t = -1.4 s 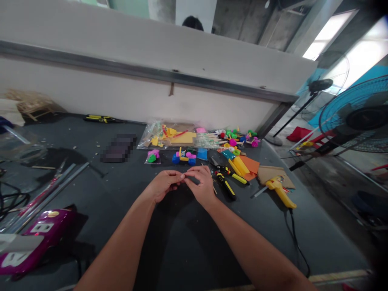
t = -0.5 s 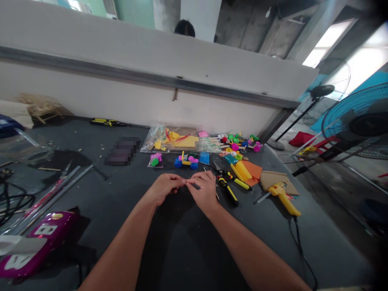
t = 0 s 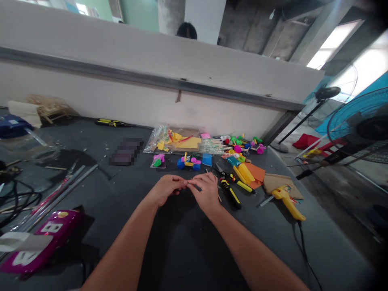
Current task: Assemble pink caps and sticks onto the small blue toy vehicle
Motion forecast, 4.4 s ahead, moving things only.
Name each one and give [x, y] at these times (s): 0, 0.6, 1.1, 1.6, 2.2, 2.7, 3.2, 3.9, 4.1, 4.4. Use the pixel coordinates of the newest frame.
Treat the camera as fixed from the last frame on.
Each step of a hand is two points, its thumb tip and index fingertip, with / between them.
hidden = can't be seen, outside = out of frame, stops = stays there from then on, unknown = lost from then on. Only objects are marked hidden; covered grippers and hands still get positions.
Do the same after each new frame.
left hand: [189, 183]/[187, 185] [187, 183]/[188, 186] [182, 172]/[181, 181] unknown
right hand: [188, 184]/[188, 183] [191, 183]/[189, 186] [197, 179]/[192, 180] [167, 185]/[162, 187] [157, 162]/[156, 163] [157, 172]/[153, 168] [185, 187]/[181, 179] [197, 182]/[195, 182] stops

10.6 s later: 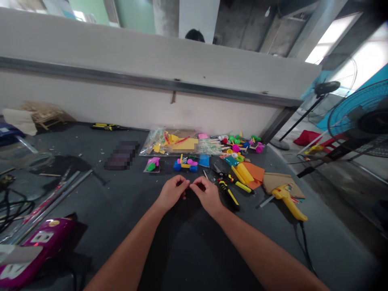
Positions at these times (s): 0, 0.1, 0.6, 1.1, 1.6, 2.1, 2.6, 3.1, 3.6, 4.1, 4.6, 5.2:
left hand: [190, 181]/[188, 186] [189, 180]/[187, 189] [188, 180]/[190, 183] [188, 181]/[187, 183] [151, 169]/[153, 168] [151, 168]/[155, 168] [154, 172]/[158, 170] [152, 171]/[156, 164] [149, 169]/[152, 159] [192, 179]/[191, 190] [193, 182]/[195, 186] [193, 185]/[192, 186]
right hand: [192, 184]/[193, 187] [194, 183]/[193, 189] [196, 181]/[191, 181] [193, 185]/[192, 185] [192, 186]/[190, 187] [192, 187]/[189, 188] [192, 188]/[189, 188] [192, 188]/[189, 189] [192, 187]/[187, 186] [191, 184]/[192, 186] [192, 185]/[189, 178] [193, 187]/[190, 183]

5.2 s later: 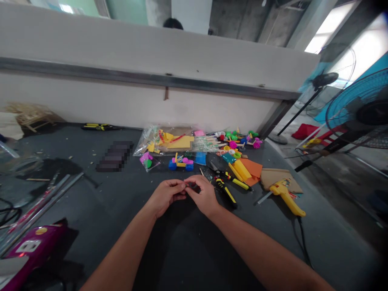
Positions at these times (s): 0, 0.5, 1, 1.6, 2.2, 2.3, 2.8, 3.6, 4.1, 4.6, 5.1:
left hand: [187, 185]/[187, 186] [186, 184]/[187, 185] [186, 184]/[188, 185] [185, 184]/[186, 185] [185, 183]/[186, 185] [185, 184]/[186, 186] [185, 182]/[184, 185] [187, 184]/[186, 187] [186, 183]/[185, 185] [186, 185]/[184, 186] [140, 167]/[142, 172]
right hand: [188, 187]/[184, 183] [188, 186]/[185, 184] [188, 186]/[184, 184] [188, 185]/[185, 183] [186, 185]/[183, 183] [186, 186]/[183, 183] [186, 185]/[183, 183] [189, 185]/[186, 185] [187, 184]/[185, 183] [186, 185]/[184, 185] [174, 194]/[171, 198]

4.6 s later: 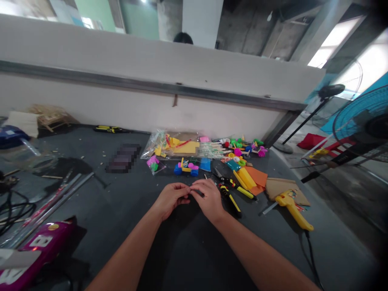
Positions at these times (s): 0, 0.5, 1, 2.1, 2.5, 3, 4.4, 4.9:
left hand: [192, 189]/[190, 191] [150, 169]/[150, 175] [141, 167]/[145, 167] [157, 171]/[158, 169] [178, 186]/[176, 182] [181, 188]/[178, 180] [182, 188]/[183, 189] [180, 191]/[184, 182]
right hand: [191, 190]/[189, 189] [180, 198]/[177, 202] [157, 168]/[154, 166] [174, 196]/[169, 184] [184, 189]/[181, 178] [182, 190]/[178, 188] [183, 188]/[179, 187] [181, 193]/[177, 179]

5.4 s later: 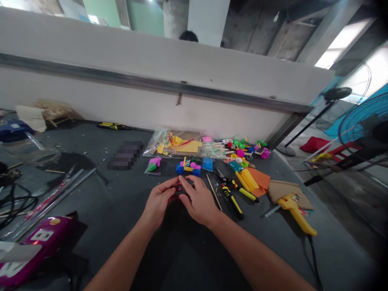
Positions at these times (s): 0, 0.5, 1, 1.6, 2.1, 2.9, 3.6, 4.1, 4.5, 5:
left hand: [179, 188]/[182, 179] [178, 188]/[181, 178] [178, 187]/[180, 176] [178, 182]/[180, 179] [184, 185]/[185, 193] [184, 187]/[184, 188] stops
right hand: [180, 196]/[178, 177] [178, 197]/[179, 174] [177, 197]/[180, 174] [178, 200]/[178, 176] [185, 189]/[182, 186] [186, 187]/[181, 184] [186, 189]/[179, 183] [187, 187]/[182, 185] stops

